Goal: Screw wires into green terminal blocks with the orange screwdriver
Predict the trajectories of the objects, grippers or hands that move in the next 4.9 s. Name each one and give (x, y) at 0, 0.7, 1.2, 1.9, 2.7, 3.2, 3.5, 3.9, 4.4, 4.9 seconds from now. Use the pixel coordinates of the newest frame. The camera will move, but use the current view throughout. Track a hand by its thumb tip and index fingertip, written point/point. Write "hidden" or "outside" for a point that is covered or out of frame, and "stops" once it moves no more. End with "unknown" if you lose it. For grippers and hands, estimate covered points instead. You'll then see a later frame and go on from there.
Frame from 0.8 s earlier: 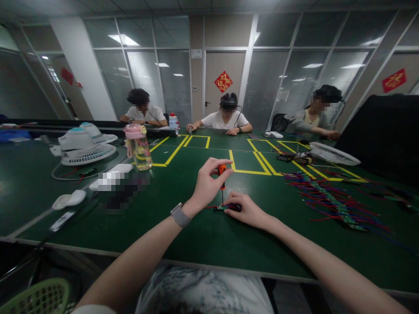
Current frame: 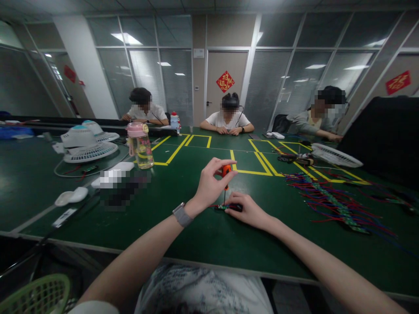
orange and black screwdriver: (226, 182) (225, 181) (218, 179) (217, 198) (218, 199) (207, 164) (206, 163) (208, 166) (212, 169) (214, 172)
green terminal block board with wires: (222, 208) (221, 208) (219, 208) (225, 205) (227, 205) (224, 205) (224, 204) (226, 206) (302, 228) (323, 228)
left hand: (236, 172)/(237, 162) (229, 168)/(232, 158) (222, 164)/(222, 158) (222, 210)/(223, 203) (224, 210)/(224, 204) (220, 161)/(221, 165) (219, 160)/(220, 165) (221, 162)/(222, 167) (225, 166)/(227, 172) (228, 169)/(228, 175)
right hand: (226, 211)/(223, 209) (227, 210)/(229, 207) (226, 209)/(225, 210) (228, 206)/(227, 210) (231, 204)/(228, 208) (227, 202)/(227, 205) (228, 201)/(228, 204) (231, 206)/(229, 208) (308, 233)/(306, 232) (330, 236)/(329, 234)

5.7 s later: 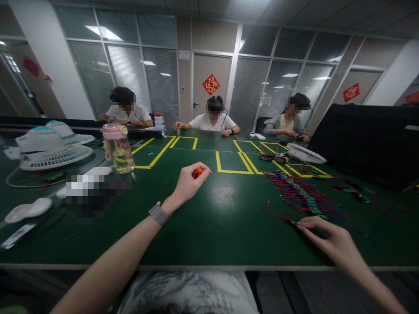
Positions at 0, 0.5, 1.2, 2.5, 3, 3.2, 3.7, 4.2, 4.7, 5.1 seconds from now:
green terminal block board with wires: (294, 223) (295, 223) (295, 222) (294, 222) (294, 222) (295, 222) (303, 226) (321, 225) (325, 220) (328, 217)
right hand: (299, 228)/(300, 229) (298, 228)/(300, 230) (299, 227)/(301, 229) (298, 225)/(300, 226) (296, 229)/(294, 225) (299, 228)/(296, 226) (314, 233)/(303, 227) (322, 238)/(323, 226) unknown

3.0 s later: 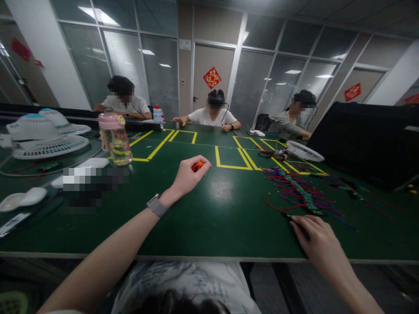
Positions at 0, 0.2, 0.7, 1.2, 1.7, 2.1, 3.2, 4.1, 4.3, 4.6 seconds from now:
green terminal block board with wires: (290, 217) (290, 217) (298, 222) (316, 220) (320, 216) (323, 214) hidden hidden hidden hidden
right hand: (291, 224)/(290, 220) (294, 223)/(292, 221) (308, 228)/(298, 222) (316, 233)/(317, 221) unknown

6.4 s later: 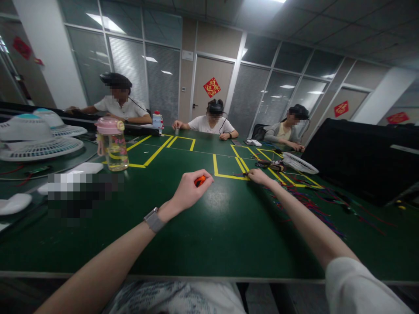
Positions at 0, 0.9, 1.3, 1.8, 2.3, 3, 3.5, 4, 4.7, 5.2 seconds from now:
orange and black screwdriver: (200, 181) (203, 181) (204, 188) (205, 189) (211, 191) stops
left hand: (213, 179)/(213, 185) (205, 169)/(213, 173) (211, 173)/(211, 177) (212, 175)/(212, 180) (215, 178)/(219, 182) (215, 177)/(224, 170) (219, 179)/(222, 175) (219, 181)/(225, 175) (219, 178)/(223, 173) (216, 177)/(225, 168)

